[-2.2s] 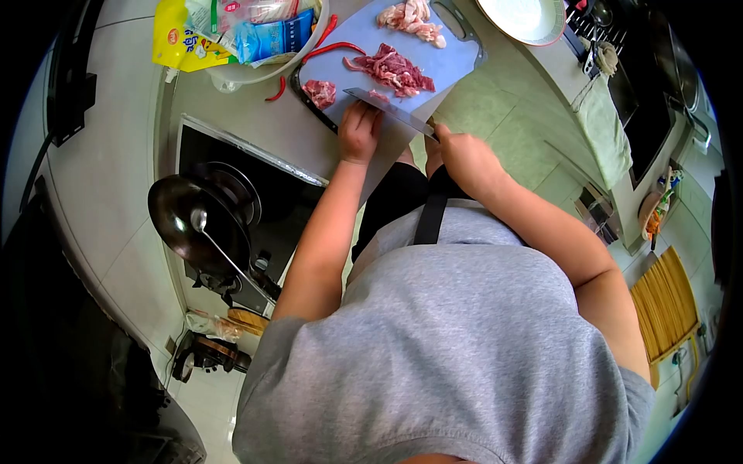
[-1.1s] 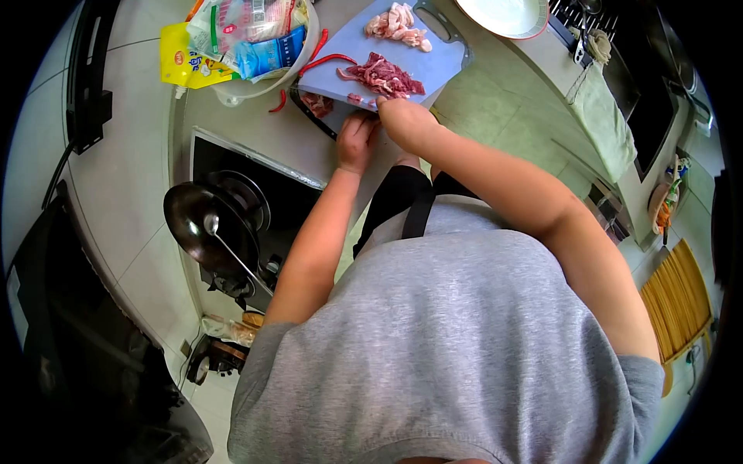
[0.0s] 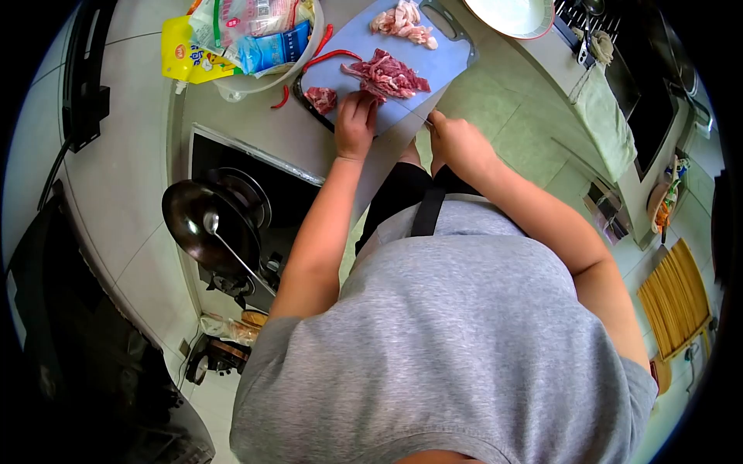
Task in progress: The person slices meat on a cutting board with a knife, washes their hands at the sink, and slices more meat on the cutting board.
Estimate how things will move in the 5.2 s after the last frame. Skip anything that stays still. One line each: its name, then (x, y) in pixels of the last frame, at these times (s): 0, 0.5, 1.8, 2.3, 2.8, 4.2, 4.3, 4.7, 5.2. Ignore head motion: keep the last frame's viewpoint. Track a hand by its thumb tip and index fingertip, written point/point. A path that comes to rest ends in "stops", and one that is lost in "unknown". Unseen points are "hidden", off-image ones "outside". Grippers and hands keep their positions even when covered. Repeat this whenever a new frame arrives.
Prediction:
steel kitchen knife: (395, 102) (385, 103) (387, 106) (395, 115) (365, 100) (384, 112) (388, 113) (384, 113) (355, 103)
right hand: (436, 135)/(439, 128) (433, 137)/(430, 127) (438, 139)/(438, 129) (448, 151)/(443, 133) (422, 124)/(414, 115) (438, 141)/(435, 134) (440, 142)/(436, 134) (430, 145)/(427, 128) (406, 121)/(405, 116)

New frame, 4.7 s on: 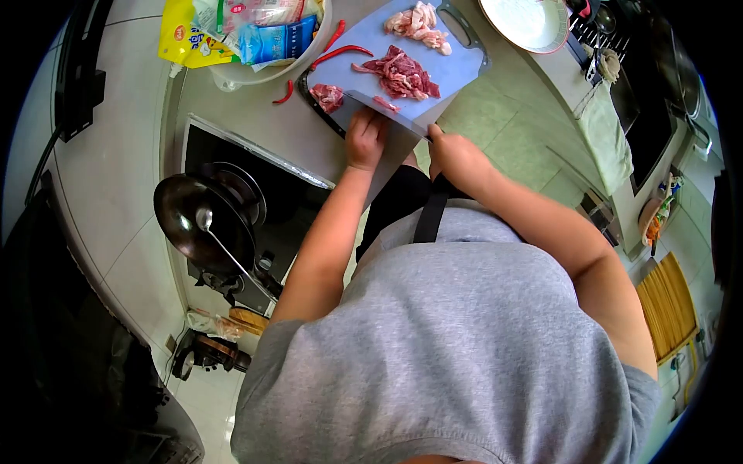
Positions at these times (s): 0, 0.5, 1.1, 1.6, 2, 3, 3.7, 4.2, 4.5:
steel kitchen knife: (392, 116) (364, 104) (365, 103) (401, 99) (392, 125) (377, 117) (384, 69) (395, 101) (391, 110)
piece of lean red meat: hidden hidden hidden (381, 116) (383, 116) (380, 124) (370, 128) (376, 106) hidden
left hand: (386, 117)/(384, 110) (383, 115)/(380, 108) (391, 125)/(396, 117) (382, 126)/(382, 120) (385, 126)/(381, 121) (382, 129)/(387, 123) (372, 129)/(369, 119) (384, 112)/(380, 103) (382, 114)/(377, 107)
right hand: (437, 152)/(435, 134) (415, 126)/(413, 120) (413, 125)/(413, 117) (443, 140)/(440, 128) (443, 161)/(438, 151) (422, 142)/(421, 136) (431, 109)/(423, 93) (447, 138)/(443, 125) (438, 139)/(441, 130)

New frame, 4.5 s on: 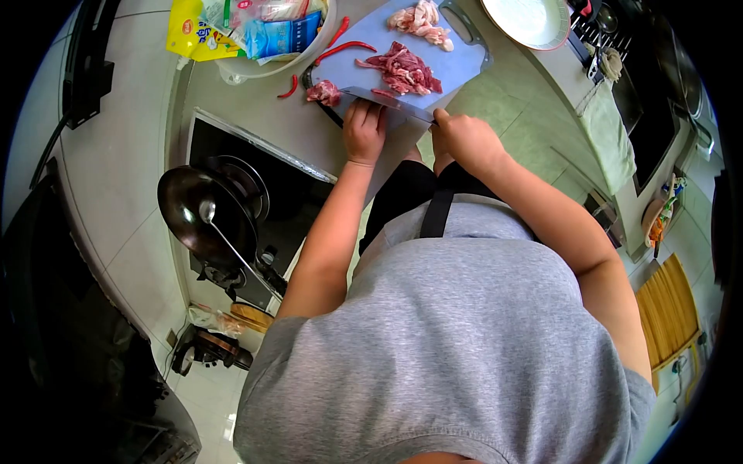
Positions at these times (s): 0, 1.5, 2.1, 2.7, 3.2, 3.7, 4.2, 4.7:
steel kitchen knife: (394, 104) (378, 99) (393, 103) (394, 88) (400, 118) (384, 111) (354, 106) (388, 75)
piece of lean red meat: hidden hidden (379, 104) (382, 107) (383, 106) (376, 107) (368, 108) (359, 108)
marbled chunk of raw meat: (324, 93) (324, 93) (324, 93) (324, 93) (324, 93) (320, 93) (306, 93) (306, 95)
left hand: (385, 108)/(380, 102) (384, 109)/(389, 102) (386, 112)/(386, 104) (383, 119)/(386, 109) (386, 118)/(382, 109) (385, 121)/(383, 111) (384, 124)/(387, 113) (376, 105)/(365, 102)
right hand: (440, 133)/(443, 125) (428, 117)/(426, 108) (450, 131)/(443, 120) (446, 121)/(442, 113) (458, 160)/(451, 136) (434, 129)/(429, 119) (407, 119)/(405, 114) (437, 107)/(427, 92)

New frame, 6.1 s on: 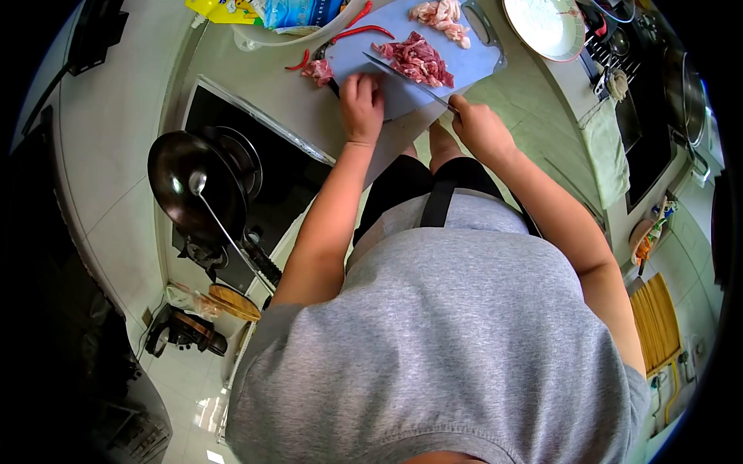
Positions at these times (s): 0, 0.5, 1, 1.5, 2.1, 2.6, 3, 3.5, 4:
steel kitchen knife: (412, 82) (414, 88) (406, 94) (396, 92) (380, 81) (382, 79) (404, 94) (418, 101) (403, 92)
left hand: (378, 88)/(379, 77) (384, 98)/(385, 89) (383, 93)/(381, 86) (385, 94)/(380, 88) (385, 94)/(390, 85) (394, 95)/(396, 90) stops
right hand: (459, 119)/(453, 106) (451, 121)/(458, 118) (451, 131)/(457, 119) (448, 145)/(443, 115) (434, 101)/(420, 88) (431, 103)/(430, 95) (458, 144)/(455, 121) (474, 136)/(466, 123) (452, 121)/(444, 107)

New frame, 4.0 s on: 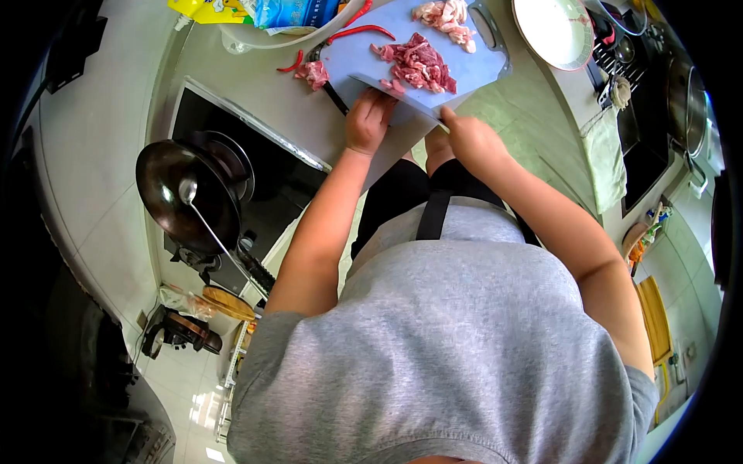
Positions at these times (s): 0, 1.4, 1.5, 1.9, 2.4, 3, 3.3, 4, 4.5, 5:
steel kitchen knife: (403, 99) (411, 111) (415, 113) (413, 105) (415, 107) (365, 84) (413, 79) (400, 89) (391, 96) (396, 89)
piece of lean red meat: hidden (387, 100) (389, 102) (391, 98) (394, 98) (388, 104) (383, 107) (373, 94) (377, 94) (380, 95)
left hand: (393, 100)/(391, 92) (390, 108)/(389, 101) (392, 108)/(390, 101) (394, 101)/(391, 94) (392, 104)/(395, 97) (390, 107)/(396, 100) (383, 113)/(385, 108) (373, 99)/(376, 89) (378, 100)/(379, 93) (380, 104)/(385, 95)
right hand: (454, 131)/(446, 116) (466, 158)/(462, 137) (466, 158)/(465, 136) (470, 140)/(459, 126) (470, 146)/(457, 126) (420, 113)/(415, 103) (456, 121)/(451, 108) (450, 130)/(445, 117) (444, 148)/(441, 124) (455, 125)/(444, 112)

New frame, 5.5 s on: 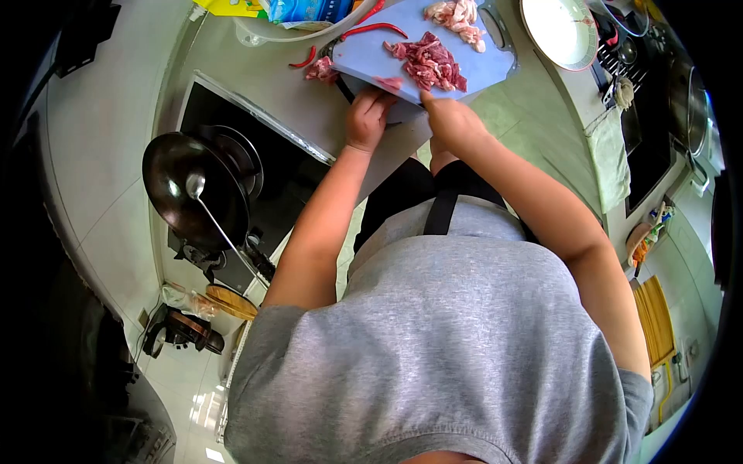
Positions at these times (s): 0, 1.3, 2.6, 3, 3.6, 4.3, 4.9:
steel kitchen knife: (383, 86) (394, 95) (405, 102) (397, 67) (402, 78) (391, 80) (392, 84)
right hand: (433, 112)/(429, 104) (445, 123)/(442, 116) (451, 135)/(444, 126) (446, 99)/(438, 88) (455, 119)/(449, 108) (443, 115)/(437, 103) (443, 111)/(438, 104)

